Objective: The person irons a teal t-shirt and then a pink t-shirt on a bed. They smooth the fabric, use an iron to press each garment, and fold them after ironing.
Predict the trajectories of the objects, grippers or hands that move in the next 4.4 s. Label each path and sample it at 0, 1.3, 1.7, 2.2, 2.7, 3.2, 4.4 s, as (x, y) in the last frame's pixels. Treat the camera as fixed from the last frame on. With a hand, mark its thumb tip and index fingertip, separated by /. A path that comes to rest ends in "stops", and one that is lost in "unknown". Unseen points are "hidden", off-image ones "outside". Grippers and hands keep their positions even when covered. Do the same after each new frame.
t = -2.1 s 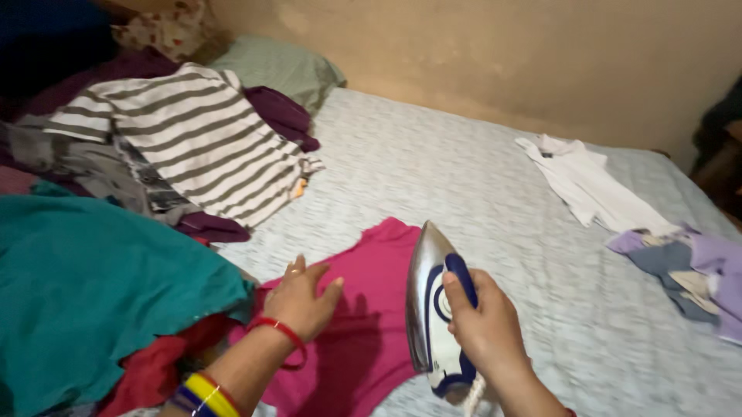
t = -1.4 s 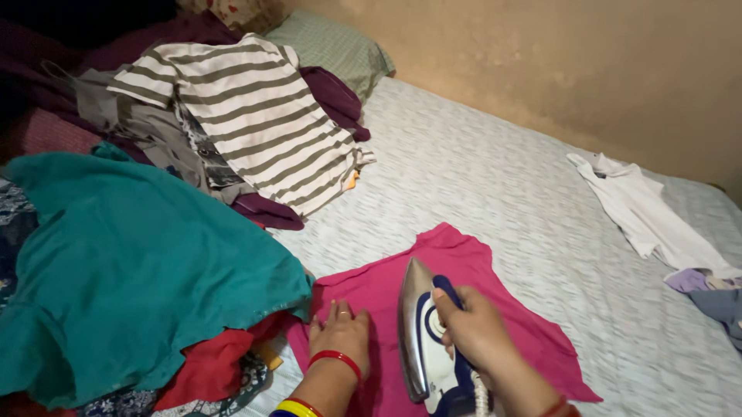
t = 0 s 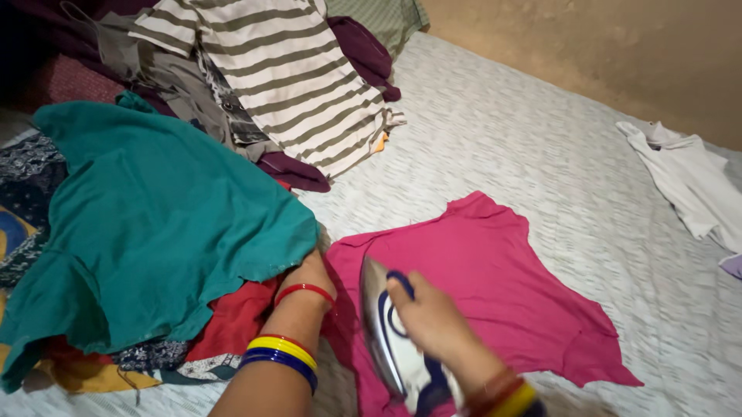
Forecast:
white and blue iron: (397, 338) (453, 329) (440, 296) (456, 327) (442, 360) (429, 324) outside
pink t-shirt: (464, 299) (458, 298) (448, 296) stops
left hand: (327, 280)/(315, 258) (375, 251)/(369, 242) (397, 284)/(392, 254) (407, 309)/(394, 263) (386, 307)/(369, 266) (381, 307)/(363, 265) (714, 415)/(699, 343)
right hand: (391, 281)/(395, 295) (456, 282)/(458, 295) (446, 253)/(448, 265) (468, 293)/(474, 302) (456, 357)/(457, 345) (434, 276)/(442, 288) (711, 413)/(737, 412)

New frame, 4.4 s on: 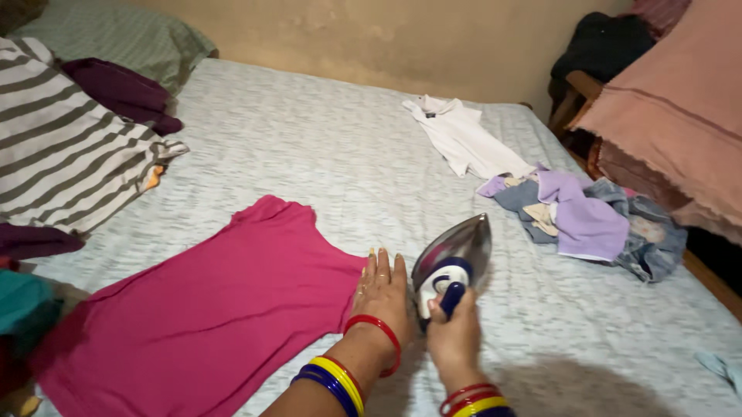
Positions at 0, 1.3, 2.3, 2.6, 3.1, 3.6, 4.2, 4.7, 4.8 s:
white and blue iron: (449, 275) (439, 286) hidden hidden hidden hidden hidden hidden hidden
pink t-shirt: (209, 319) (200, 313) (111, 35) (57, 11) (153, 28) (228, 102) (285, 151) (283, 161) (280, 153)
left hand: (409, 305)/(395, 254) (266, 318)/(259, 266) unknown
right hand: (433, 304)/(448, 295) (315, 298)/(349, 279) (174, 34)/outside outside outside outside (316, 84)/outside (312, 96)/(307, 35) (309, 92)/(302, 31)

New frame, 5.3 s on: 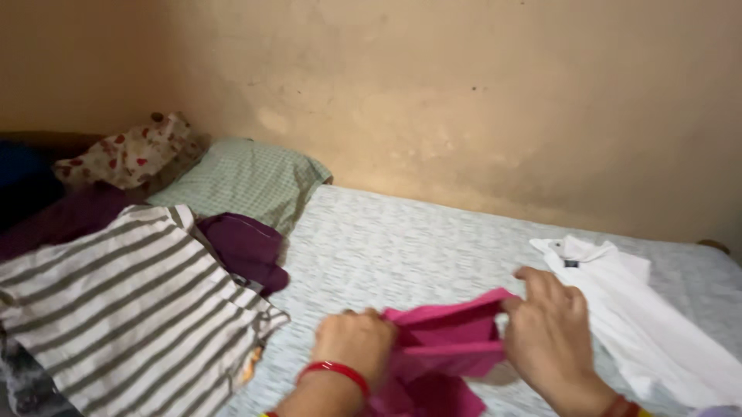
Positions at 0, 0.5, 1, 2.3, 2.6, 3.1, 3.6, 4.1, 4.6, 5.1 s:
pink t-shirt: (435, 361) (452, 310) (403, 254) outside outside outside outside outside outside outside
left hand: (374, 340)/(375, 338) (375, 310)/(398, 274) (338, 281)/(379, 240) outside outside outside outside outside outside outside
right hand: (516, 317)/(505, 300) (605, 295)/(616, 263) (560, 239)/(563, 227) outside (598, 380)/(598, 379) (418, 389)/(426, 371) (412, 375)/(410, 384) outside outside (415, 412)/(428, 379)

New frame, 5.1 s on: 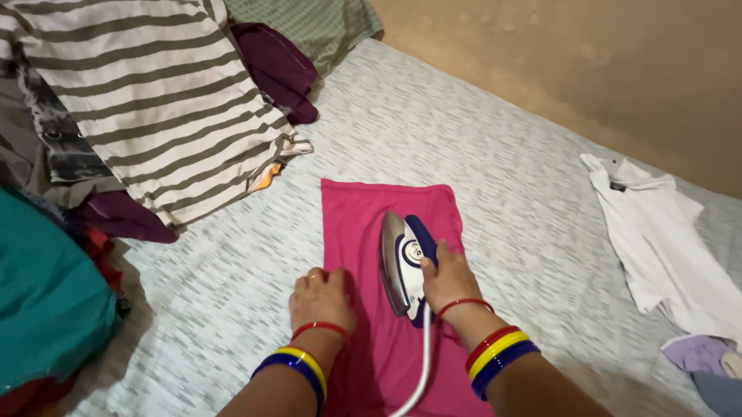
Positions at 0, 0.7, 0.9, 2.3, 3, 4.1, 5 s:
white and blue iron: (409, 266) (398, 261) (387, 231) (375, 247) (372, 260) (350, 322) (327, 387)
pink t-shirt: (385, 310) (374, 271) (377, 272) (399, 297) stops
left hand: (345, 297)/(340, 278) (351, 242)/(325, 230) (344, 235)/(319, 221) (339, 249)/(327, 229) (340, 266)/(323, 243) (309, 328)/(308, 313) (253, 281)/(256, 273)
right hand: (424, 256)/(443, 236) (404, 246)/(419, 223) (393, 213)/(408, 194) (377, 225)/(394, 203) (377, 233)/(395, 210) (356, 281)/(378, 255) (324, 363)/(335, 312)

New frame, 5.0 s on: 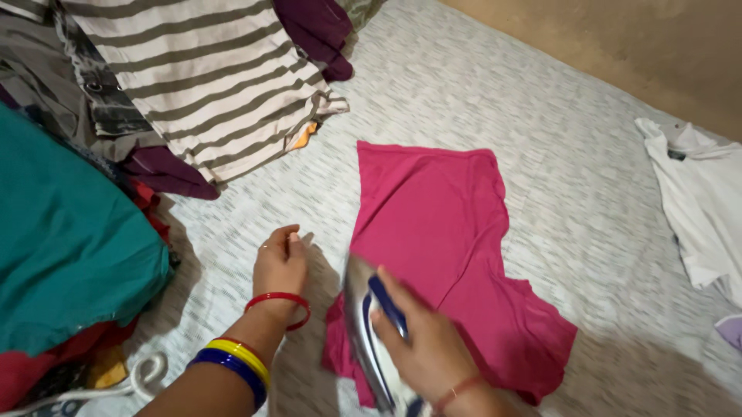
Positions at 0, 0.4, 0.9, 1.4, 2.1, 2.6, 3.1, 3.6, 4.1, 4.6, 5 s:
white and blue iron: (380, 338) (438, 265) (426, 229) (420, 203) (409, 168) (407, 170) (420, 180) (409, 204) (397, 232) (395, 238) (401, 280)
pink t-shirt: (441, 269) (412, 262) (419, 247) (427, 227) (432, 221) (425, 224) (425, 236) stops
left hand: (296, 238)/(297, 230) (363, 229)/(350, 216) (378, 172)/(352, 168) (376, 141)/(377, 139) (376, 140)/(372, 134) (370, 142)/(367, 140) (363, 174)/(352, 172) (335, 224)/(330, 219) (360, 250)/(351, 226) (367, 272)/(350, 242) (335, 316)/(332, 286)
right hand: (374, 316)/(383, 269) (443, 232)/(461, 213) (428, 193)/(447, 180) (424, 175)/(439, 162) (411, 140)/(429, 130) (412, 141)/(428, 132) (424, 148)/(437, 140) (410, 169)/(420, 150) (395, 195)/(405, 172) (392, 204)/(401, 176) (392, 245)/(402, 214)

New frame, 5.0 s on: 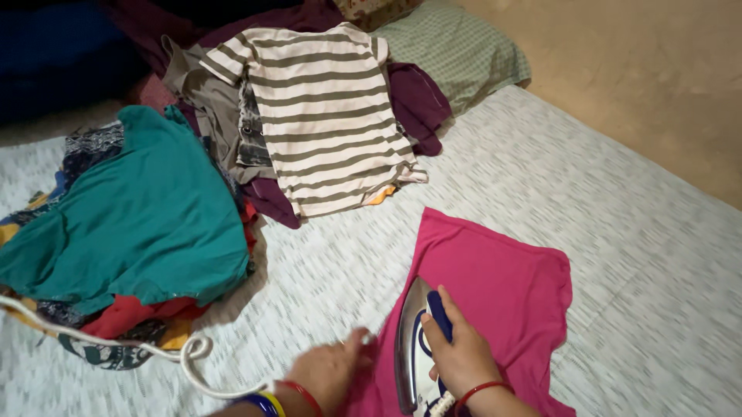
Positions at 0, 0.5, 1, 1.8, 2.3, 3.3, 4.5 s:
white and blue iron: (422, 350) (427, 344) (446, 306) (498, 280) (504, 271) (526, 389) (517, 380)
left hand: (356, 362)/(363, 334) (371, 327)/(383, 297) (408, 324)/(409, 292) (468, 274)/(465, 250) (467, 279)/(466, 256) (465, 348)/(462, 326) (453, 329)/(457, 307)
right hand: (420, 313)/(442, 288) (429, 308)/(455, 285) (457, 282)/(478, 268) (505, 264)/(527, 244) (514, 245)/(538, 235) (542, 385)/(572, 365) (522, 361)/(552, 338)

